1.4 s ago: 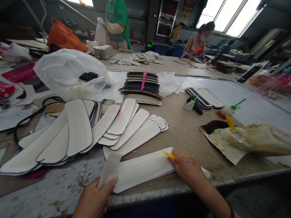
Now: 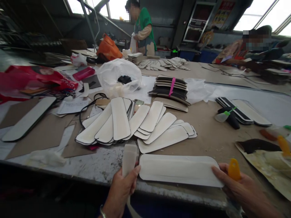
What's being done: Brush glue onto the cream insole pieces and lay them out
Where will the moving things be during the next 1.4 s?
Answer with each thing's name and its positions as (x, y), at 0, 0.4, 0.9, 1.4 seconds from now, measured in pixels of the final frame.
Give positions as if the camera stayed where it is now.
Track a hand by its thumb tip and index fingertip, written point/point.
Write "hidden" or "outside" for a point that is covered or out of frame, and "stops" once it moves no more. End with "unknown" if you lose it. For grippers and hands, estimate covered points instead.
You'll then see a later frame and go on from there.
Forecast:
yellow-handled glue brush: (234, 171) (231, 173) (230, 179) (205, 180)
long translucent cream strip: (129, 161) (126, 160) (123, 161) (130, 199)
cream insole piece with dark edge: (180, 170) (172, 172) (170, 180) (148, 172)
left hand: (141, 164)/(138, 164) (139, 166)/(133, 173) (137, 171)/(137, 173) (135, 162)/(134, 161)
right hand: (212, 166)/(212, 174) (208, 168)/(211, 176) (210, 176)/(213, 184) (190, 173)/(189, 178)

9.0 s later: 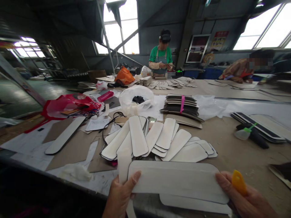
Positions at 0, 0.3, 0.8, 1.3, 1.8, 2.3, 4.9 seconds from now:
yellow-handled glue brush: (239, 183) (243, 191) (246, 197) (241, 199) (233, 200) (233, 196) (227, 213)
long translucent cream strip: (124, 167) (130, 169) (132, 171) (134, 176) (137, 176) (139, 175) (142, 179)
cream insole piece with dark edge: (177, 180) (180, 187) (182, 191) (183, 195) (179, 195) (174, 192) (180, 201)
left hand: (140, 170)/(137, 170) (145, 176)/(143, 176) (145, 178)/(145, 175) (148, 185)/(145, 184) (147, 186)/(147, 184) (149, 185)/(146, 186) (148, 186)/(149, 192)
right hand: (217, 176)/(218, 188) (218, 183)/(220, 194) (221, 189)/(222, 195) (219, 191)/(222, 200) (214, 191)/(219, 205) (216, 187)/(221, 205) (213, 205)/(216, 216)

